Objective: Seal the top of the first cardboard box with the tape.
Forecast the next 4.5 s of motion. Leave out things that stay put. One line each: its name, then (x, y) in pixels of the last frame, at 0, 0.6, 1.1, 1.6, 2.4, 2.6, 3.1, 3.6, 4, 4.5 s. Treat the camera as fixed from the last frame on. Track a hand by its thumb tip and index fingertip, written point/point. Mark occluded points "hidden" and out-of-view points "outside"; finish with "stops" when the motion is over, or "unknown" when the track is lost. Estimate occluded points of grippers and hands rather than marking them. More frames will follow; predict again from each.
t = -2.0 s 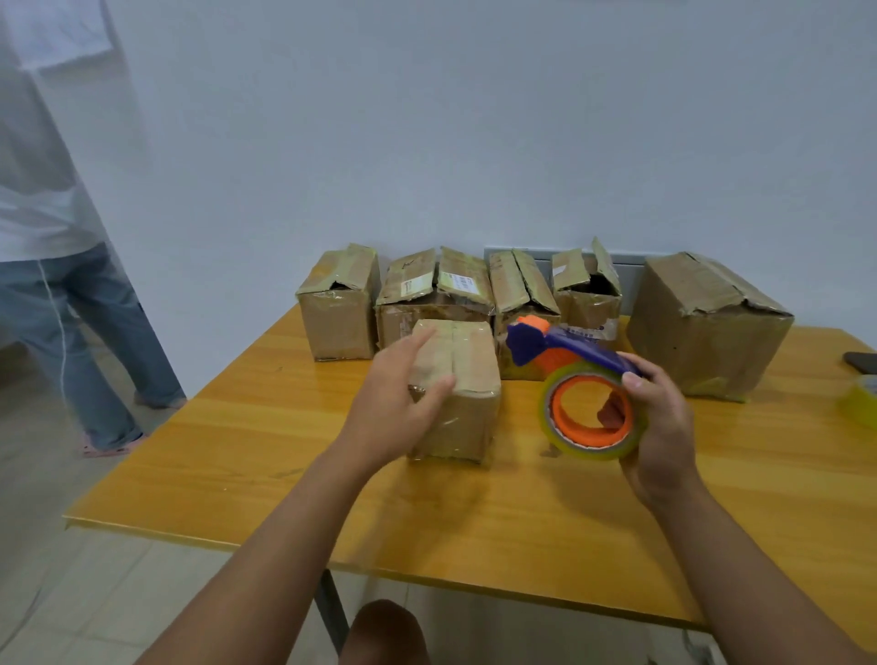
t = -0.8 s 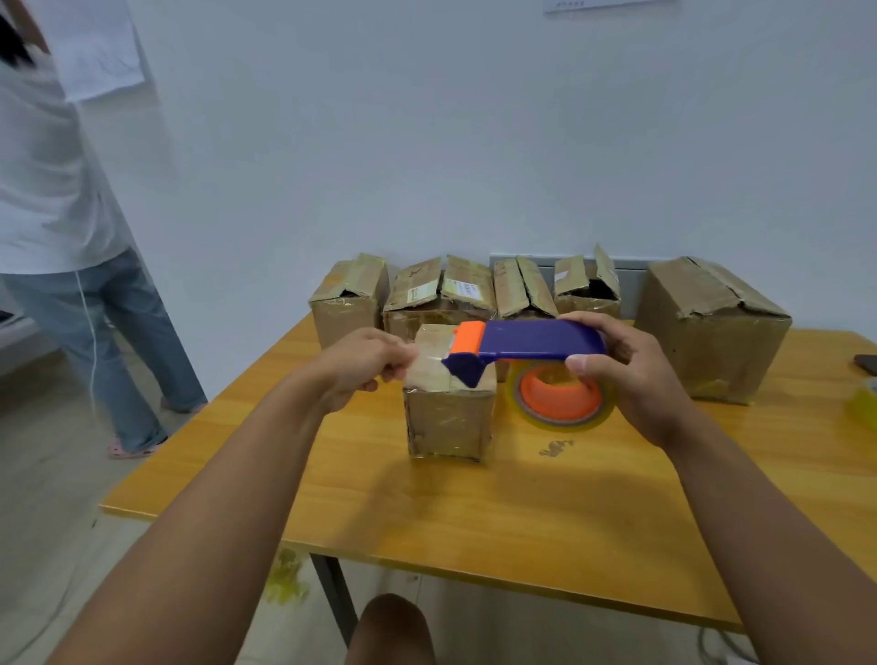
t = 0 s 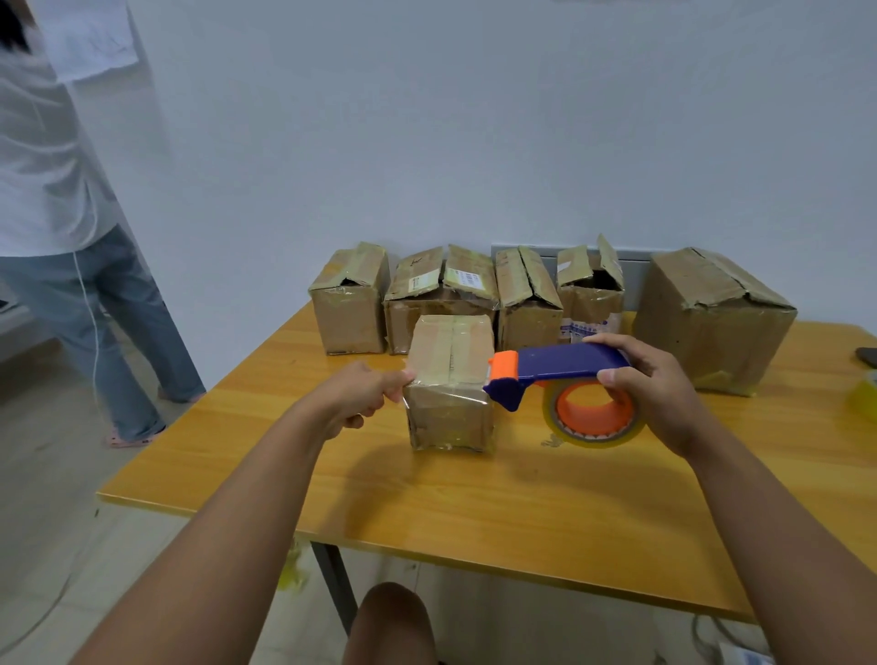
blue and orange tape dispenser: (573, 383) (571, 389) (547, 388) (604, 391) (577, 392) (574, 377) (542, 389) (545, 397) stops
small cardboard box: (451, 383) (453, 380) (442, 370) stops
left hand: (415, 369)/(398, 403) (457, 378)/(445, 333) (447, 402)/(461, 358) (444, 409)/(459, 368) (468, 403)/(480, 366) (495, 374)/(463, 368) (477, 397)/(457, 379) (473, 391)/(459, 372) (462, 391)/(459, 366) (475, 379)/(465, 369)
right hand: (599, 373)/(580, 338) (601, 385)/(584, 350) (573, 384)/(569, 354) (632, 381)/(610, 347) (564, 381)/(581, 357) (568, 370)/(596, 345) (536, 393)/(573, 370) (544, 400)/(580, 378) stops

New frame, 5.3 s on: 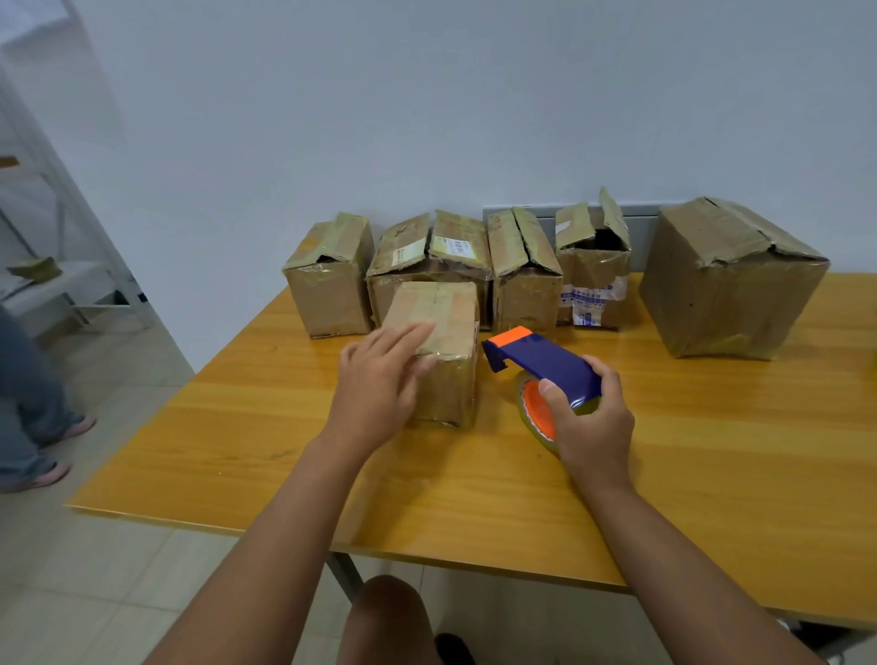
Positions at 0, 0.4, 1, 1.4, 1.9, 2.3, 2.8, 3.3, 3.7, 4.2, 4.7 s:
small cardboard box: (428, 351) (404, 354) (396, 358) (388, 365) (384, 368) (382, 368) (384, 367) (386, 364) (387, 363) (387, 363) (419, 358)
left hand: (429, 355)/(432, 325) (430, 358)/(420, 347) (412, 366)/(421, 342) (432, 376)/(437, 346) (432, 370)/(437, 347) (440, 378)/(434, 352) (438, 377)/(435, 350) (420, 371)/(433, 348) (410, 364)/(431, 345) (425, 379)/(432, 347) (410, 371)/(427, 359)

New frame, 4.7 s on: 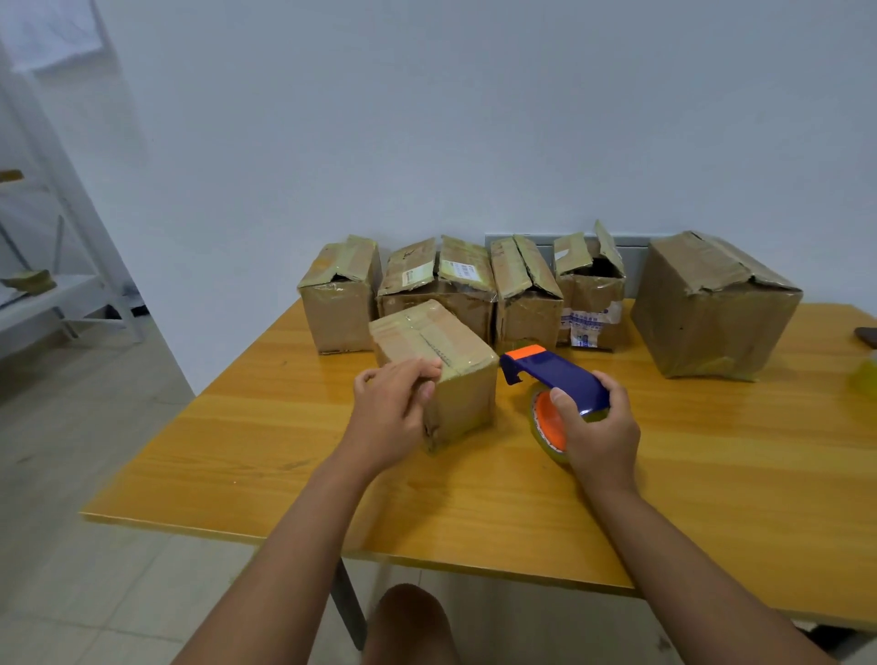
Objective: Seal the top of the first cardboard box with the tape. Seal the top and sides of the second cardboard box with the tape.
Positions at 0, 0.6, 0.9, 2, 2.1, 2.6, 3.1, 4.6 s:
blue and orange tape dispenser: (556, 391) (707, 406) outside outside outside outside outside (808, 283)
small cardboard box: (434, 372) (530, 399) (696, 443) outside (862, 285) (781, 301) stops
large cardboard box with shipping label: (714, 304) (714, 304) (714, 304) (714, 304) (714, 304) (714, 304) (714, 304) (655, 401)
left hand: (427, 383)/(442, 373) (544, 414)/(545, 397) (721, 477)/(723, 446) outside outside (827, 304)/(819, 258) (874, 281)/(821, 236) (691, 459)/(653, 371)
right hand: (556, 388)/(597, 368) (723, 413)/(759, 384) outside outside outside outside outside (858, 261)/outside

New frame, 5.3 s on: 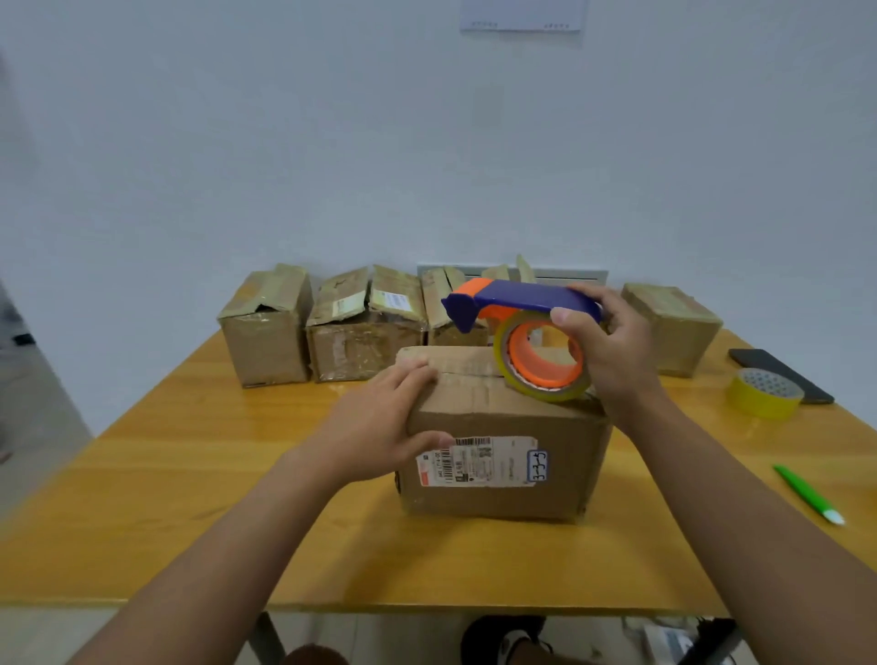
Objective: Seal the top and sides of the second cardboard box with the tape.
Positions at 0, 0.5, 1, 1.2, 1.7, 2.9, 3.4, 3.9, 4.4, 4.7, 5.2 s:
blue and orange tape dispenser: (532, 329) (523, 326) (528, 318) (525, 310) (512, 300) (508, 327) (496, 338) stops
left hand: (456, 437)/(441, 361) (466, 436)/(454, 361) (422, 286)/(436, 316) (434, 269)/(449, 322) (429, 287)/(442, 299) (381, 341)/(365, 359) (389, 382)/(381, 406) (411, 397)/(393, 433) (460, 427)/(414, 345) (459, 417)/(404, 347) (452, 428)/(426, 364)
right hand: (558, 311)/(562, 284) (549, 304)/(549, 284) (557, 310)/(554, 280) (556, 306)/(550, 273) (550, 293)/(538, 263) (520, 301)/(505, 278) (504, 311)/(490, 290) stops

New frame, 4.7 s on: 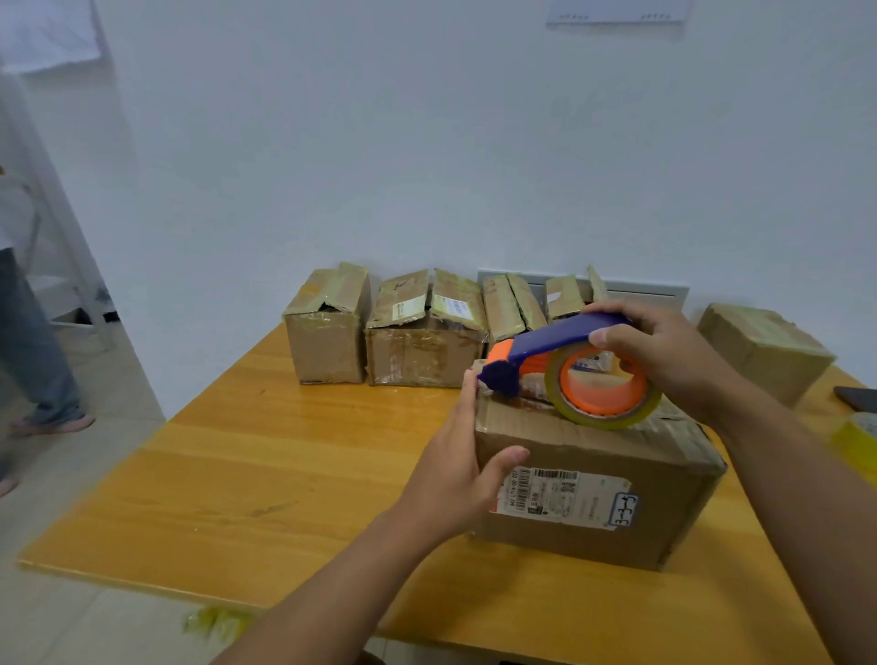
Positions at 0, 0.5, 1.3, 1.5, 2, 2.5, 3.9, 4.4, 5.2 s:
blue and orange tape dispenser: (580, 362) (580, 360) (558, 354) (558, 354) (610, 362) (573, 354) (643, 384) (641, 387) (662, 395)
large cardboard box with shipping label: (593, 466) (589, 465) (554, 457) (551, 456) (553, 457) (522, 447) (486, 435) (481, 432) (480, 432)
left hand: (530, 445)/(473, 362) (522, 457)/(493, 381) (498, 447)/(474, 371) (490, 447)/(466, 374) (516, 466)/(493, 366) (492, 453)/(474, 362) (474, 445)/(486, 370) (542, 472)/(520, 362) (575, 463)/(547, 366)
right hand: (593, 333)/(575, 313) (591, 332)/(579, 310) (575, 328)/(564, 303) (573, 327)/(559, 303) (630, 335)/(605, 306) (584, 324)/(569, 303) (671, 362)/(645, 334) (678, 370)/(646, 336) (703, 382)/(675, 349)

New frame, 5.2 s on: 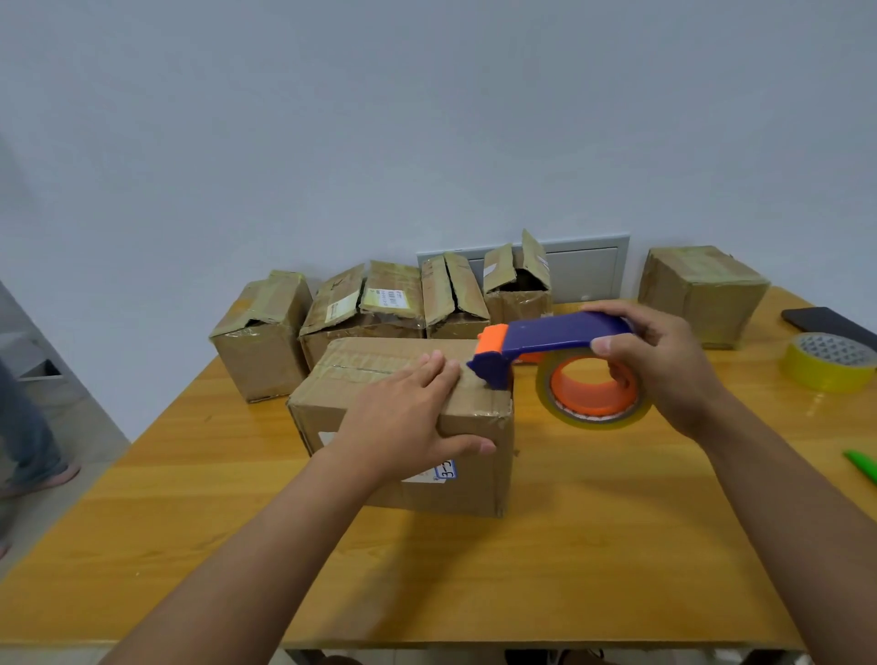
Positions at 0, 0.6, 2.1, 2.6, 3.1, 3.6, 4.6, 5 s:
blue and orange tape dispenser: (569, 358) (552, 377) (573, 416) (581, 414) (554, 409) (547, 421) (546, 423) (549, 394)
large cardboard box with shipping label: (406, 425) (379, 422) (378, 420) (374, 422) (389, 415) (402, 411) (395, 410) (376, 419)
left hand: (495, 442)/(465, 347) (494, 433)/(474, 343) (484, 424)/(490, 388) (477, 423)/(490, 384) (451, 413)/(439, 359) (445, 456)/(423, 371) (402, 478)/(407, 390) (402, 465)/(392, 392)
right hand: (599, 339)/(578, 308) (581, 368)/(572, 334) (573, 402)/(564, 370) (577, 391)/(589, 379) (557, 404)/(589, 379) (550, 422)/(584, 391) (557, 428)/(581, 393) (583, 397)/(585, 366)

